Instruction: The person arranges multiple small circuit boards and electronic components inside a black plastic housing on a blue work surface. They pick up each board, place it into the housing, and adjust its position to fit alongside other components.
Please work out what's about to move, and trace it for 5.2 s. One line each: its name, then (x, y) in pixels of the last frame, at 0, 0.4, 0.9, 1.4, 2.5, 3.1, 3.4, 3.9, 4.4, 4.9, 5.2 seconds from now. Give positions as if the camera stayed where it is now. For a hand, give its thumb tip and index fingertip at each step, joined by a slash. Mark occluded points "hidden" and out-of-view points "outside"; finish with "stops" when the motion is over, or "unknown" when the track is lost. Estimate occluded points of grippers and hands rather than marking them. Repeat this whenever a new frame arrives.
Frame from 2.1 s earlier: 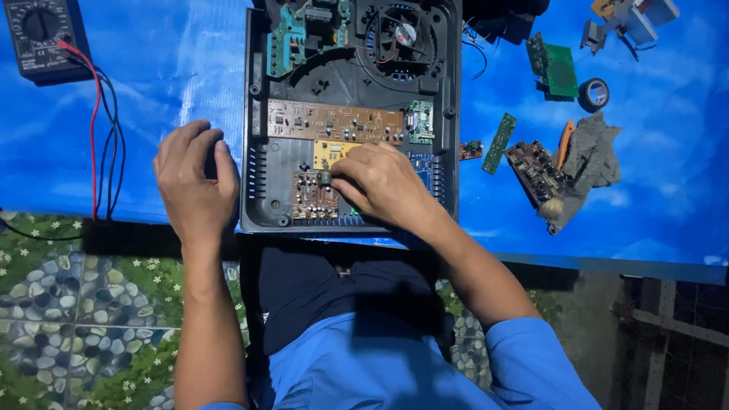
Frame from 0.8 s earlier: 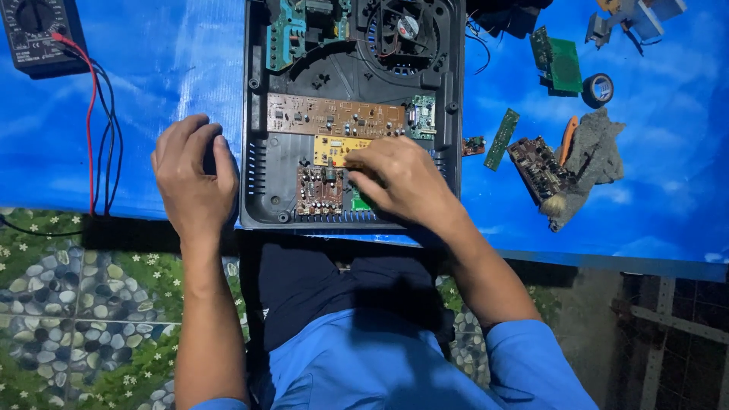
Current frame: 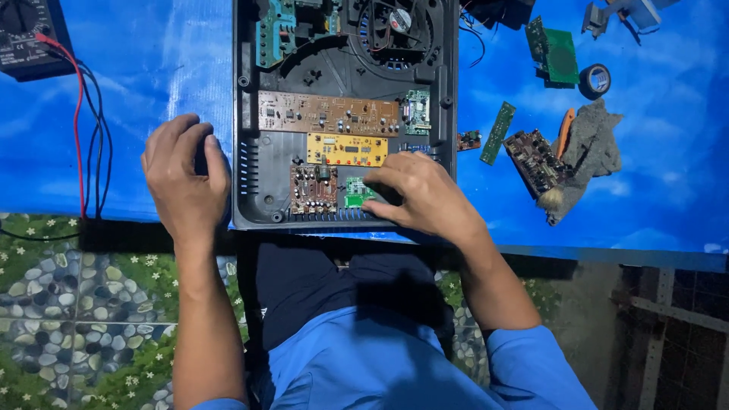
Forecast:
small green circuit board: (360, 192) (357, 193) (357, 190) (356, 192) (359, 185) (360, 185) (361, 184) (362, 184) (360, 186) (358, 164) (358, 164)
left hand: (211, 135)/(212, 129) (211, 135)/(212, 129) (211, 135)/(212, 129) (211, 135)/(212, 130) (210, 137)/(212, 131) (209, 137)/(211, 132) (210, 136)/(211, 131) (211, 136)/(212, 130) (210, 134)/(211, 129) (214, 117)/(214, 109) (210, 109)/(211, 100)
right hand: (370, 205)/(369, 182) (362, 197)/(366, 185) (360, 192)/(367, 189) (361, 194)/(363, 192) (362, 196)/(364, 181) (362, 196)/(363, 182) (362, 196)/(361, 185) (368, 202)/(368, 193) stops

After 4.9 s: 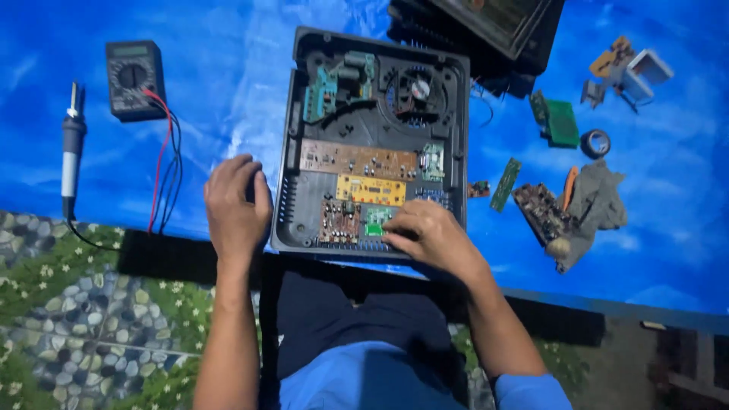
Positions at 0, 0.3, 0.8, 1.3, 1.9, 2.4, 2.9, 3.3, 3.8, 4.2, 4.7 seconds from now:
small green circuit board: (378, 221) (378, 221) (378, 221) (378, 221) (378, 221) (378, 221) (378, 221) (378, 221) (378, 221) (378, 221) (368, 205)
rectangular dark brown circuit board: (543, 212) (543, 212) (543, 212) (521, 170) (527, 182) (529, 172) (518, 174) stops
tiny brown circuit board: (478, 189) (478, 189) (478, 189) (478, 189) (478, 189) (478, 189) (466, 160) (473, 159) hidden hidden hidden
left hand: (260, 175)/(261, 169) (259, 169)/(259, 162) (247, 170)/(247, 163) (233, 129)/(223, 109) (268, 105)/(265, 110) (265, 106)/(264, 121) (266, 109)/(260, 121) (270, 108)/(265, 118) (267, 104)/(261, 113) (269, 106)/(263, 116) (270, 109)/(264, 121)
right hand: (390, 240)/(390, 233) (386, 240)/(385, 231) (443, 191)/(448, 175) (500, 173)/(521, 142) (521, 186)/(543, 161) (523, 174)/(540, 163) (452, 171)/(453, 152) (458, 164)/(455, 157) (458, 183)/(457, 170) (391, 211)/(391, 194) (370, 220)/(372, 198)

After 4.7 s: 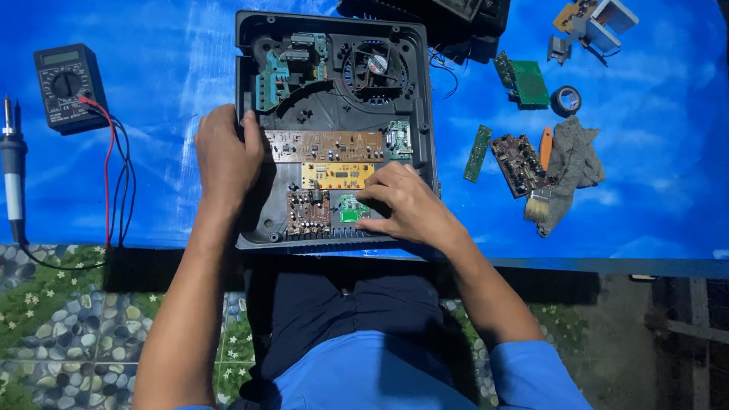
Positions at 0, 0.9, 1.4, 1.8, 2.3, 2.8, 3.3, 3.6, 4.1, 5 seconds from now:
right hand: (359, 223)/(361, 199) (360, 223)/(362, 198) (356, 227)/(360, 202) (354, 226)/(360, 202) (355, 226)/(360, 201) (387, 199)/(389, 181) (445, 184)/(450, 168) (380, 216)/(378, 195) (365, 224)/(365, 203) (366, 224)/(366, 204)

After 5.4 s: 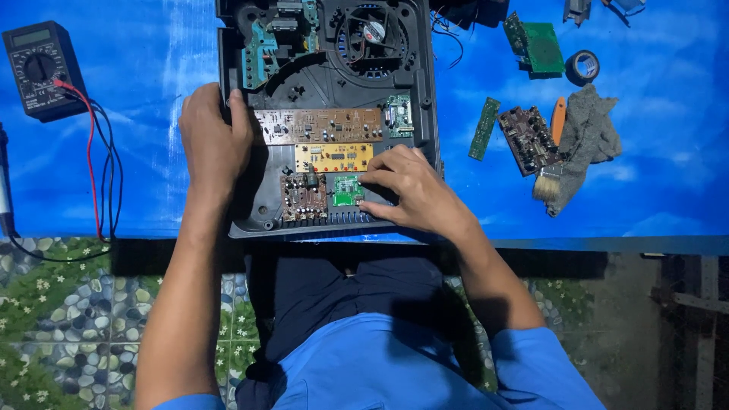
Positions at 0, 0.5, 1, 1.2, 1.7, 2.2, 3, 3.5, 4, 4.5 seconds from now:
tiny brown circuit board: hidden hidden hidden hidden hidden hidden (444, 169) (446, 172) (420, 175) (346, 182)
left hand: (233, 92)/(235, 103) (234, 93)/(235, 103) (232, 93)/(234, 103) (233, 93)/(234, 104) (234, 94)/(234, 103) (231, 92)/(235, 100) (204, 99)/(229, 102) stops
right hand: (364, 203)/(363, 182) (379, 199)/(379, 174) (361, 207)/(360, 184) (362, 208)/(361, 185) (361, 207)/(360, 184) (413, 177)/(414, 157) (447, 178)/(461, 138) (442, 183)/(440, 150) (408, 189)/(416, 159) (341, 194)/(341, 167)

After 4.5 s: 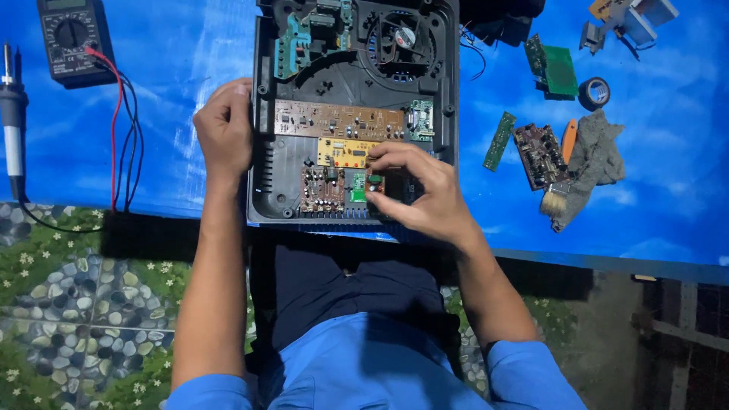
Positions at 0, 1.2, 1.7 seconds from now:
tiny brown circuit board: (375, 181) (402, 191) (405, 198)
right hand: (369, 192)/(374, 167) (398, 208)/(403, 188) (402, 213)/(402, 181)

